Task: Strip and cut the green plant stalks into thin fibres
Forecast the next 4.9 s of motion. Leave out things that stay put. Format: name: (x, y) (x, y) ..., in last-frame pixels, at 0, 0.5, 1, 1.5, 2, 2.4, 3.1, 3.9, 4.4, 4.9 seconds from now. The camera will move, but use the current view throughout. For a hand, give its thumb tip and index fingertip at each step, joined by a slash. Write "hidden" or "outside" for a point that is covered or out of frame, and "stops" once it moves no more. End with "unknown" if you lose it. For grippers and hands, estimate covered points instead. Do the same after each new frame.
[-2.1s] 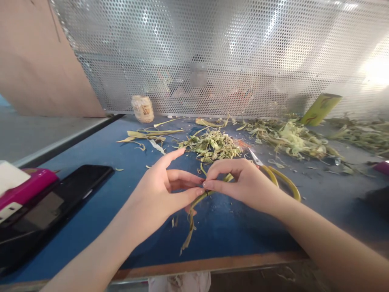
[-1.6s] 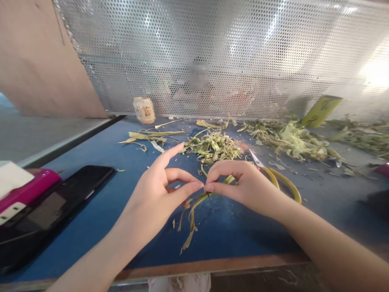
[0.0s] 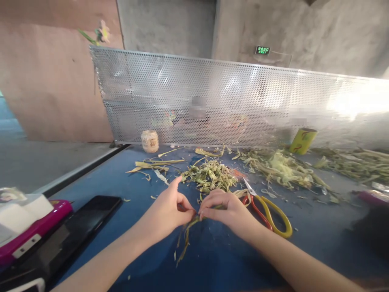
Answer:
green plant stalk split into strips: (199, 217) (203, 208) (205, 215) (210, 211) (204, 212) (205, 214) (210, 211) (208, 213) stops
left hand: (196, 211)/(183, 175) (195, 202)/(202, 191) (194, 218)/(208, 213) (199, 216)/(212, 213) (201, 212)/(196, 169) (204, 211)/(202, 171) (203, 217)/(204, 172) (208, 220)/(197, 176) (205, 219)/(200, 177) (206, 217)/(197, 176)
right hand: (199, 212)/(200, 219) (204, 206)/(208, 208) (205, 218)/(209, 218) (205, 217)/(206, 219) (204, 216)/(205, 216) (205, 217)/(205, 217) (210, 212)/(210, 215) (211, 213)/(212, 217) stops

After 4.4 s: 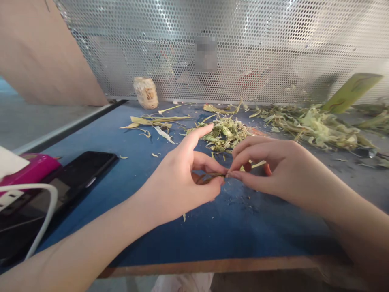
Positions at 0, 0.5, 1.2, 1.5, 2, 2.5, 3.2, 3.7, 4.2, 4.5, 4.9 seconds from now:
green plant stalk split into strips: (227, 174) (227, 174) (229, 167) (226, 170) (224, 168) (226, 169) stops
left hand: (223, 181)/(214, 126) (225, 178)/(211, 123) (225, 169)/(196, 113) (218, 170)/(201, 101) (213, 172)/(211, 124) (219, 171)/(204, 130) (217, 164)/(204, 130) (220, 168)/(204, 122) (221, 167)/(209, 103) (216, 167)/(220, 118) (215, 165)/(214, 118)
right hand: (235, 173)/(232, 177) (236, 172)/(235, 176) (236, 166)/(236, 171) (234, 171)/(234, 175) (235, 168)/(233, 173) (237, 165)/(237, 172) (235, 161)/(241, 171) (234, 161)/(237, 170) (236, 163)/(234, 169) stops

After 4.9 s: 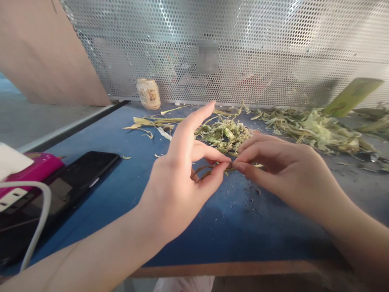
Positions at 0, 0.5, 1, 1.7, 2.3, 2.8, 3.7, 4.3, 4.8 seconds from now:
green plant stalk split into strips: (232, 168) (231, 169) (231, 169) (229, 170) (229, 170) (229, 169) (226, 170) (225, 161) (220, 146)
left hand: (220, 166)/(220, 120) (219, 167)/(209, 110) (219, 172)/(213, 111) (219, 167)/(214, 114) (219, 168)/(212, 117) (222, 166)/(206, 122) (216, 171)/(206, 117) (198, 140)/(175, 98) (168, 111)/(144, 56)
right hand: (237, 165)/(237, 172) (237, 164)/(237, 169) (238, 164)/(239, 171) (238, 164)/(241, 172) (239, 164)/(242, 173) (240, 164)/(239, 172) (236, 165)/(234, 171) (222, 164)/(212, 163) (197, 144)/(189, 144)

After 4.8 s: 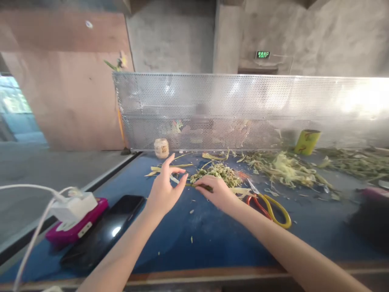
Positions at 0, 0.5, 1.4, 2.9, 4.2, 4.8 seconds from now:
green plant stalk split into strips: (210, 188) (219, 177) (215, 179) (214, 182) stops
left hand: (183, 174)/(175, 153) (197, 172)/(187, 152) (192, 172)/(183, 152) (197, 175)/(180, 151) (196, 176)/(182, 152) (193, 175)/(179, 151)
right hand: (197, 188)/(193, 188) (207, 172)/(205, 172) (207, 176)/(205, 177) (206, 177)/(203, 179) stops

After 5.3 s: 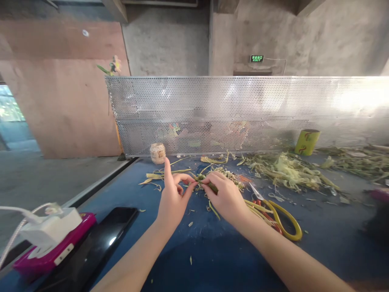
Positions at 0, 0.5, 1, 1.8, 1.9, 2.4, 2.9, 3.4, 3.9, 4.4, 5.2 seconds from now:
left hand: (193, 183)/(165, 157) (192, 184)/(168, 158) (201, 192)/(179, 160) (195, 185)/(165, 160) (195, 185)/(164, 160) (195, 185)/(167, 159) (195, 187)/(174, 158) (194, 189)/(171, 156) (195, 186)/(167, 158) (197, 184)/(163, 158) (196, 185)/(169, 158)
right hand: (205, 185)/(204, 188) (206, 185)/(204, 188) (212, 180)/(209, 183) (207, 184)/(205, 187) (208, 185)/(205, 187) (209, 186)/(208, 189) (209, 188)/(208, 192) (213, 182)/(211, 186) (209, 186)/(207, 189) stops

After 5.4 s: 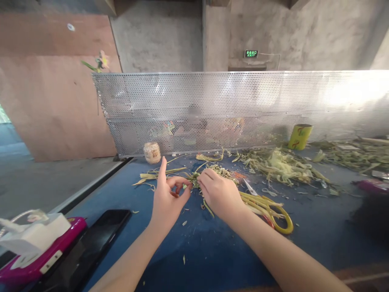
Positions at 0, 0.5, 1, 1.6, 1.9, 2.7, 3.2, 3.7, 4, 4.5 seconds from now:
green plant stalk split into strips: (214, 187) (216, 187) (204, 175) (205, 183) (205, 185) (211, 187) (209, 187) (210, 187) (212, 183) (213, 186)
left hand: (190, 185)/(164, 159) (192, 188)/(184, 160) (174, 183)/(174, 166) (186, 188)/(186, 170) (188, 189)/(189, 167) (191, 192)/(176, 160) (192, 193)/(179, 161) (189, 195)/(180, 161) (193, 195)/(175, 159) (193, 191)/(176, 161)
right hand: (203, 181)/(203, 185) (201, 182)/(201, 182) (211, 175)/(208, 171) (198, 184)/(194, 180) (198, 187)/(195, 183) (205, 186)/(204, 184) (202, 188)/(202, 186) (206, 187)/(204, 186) stops

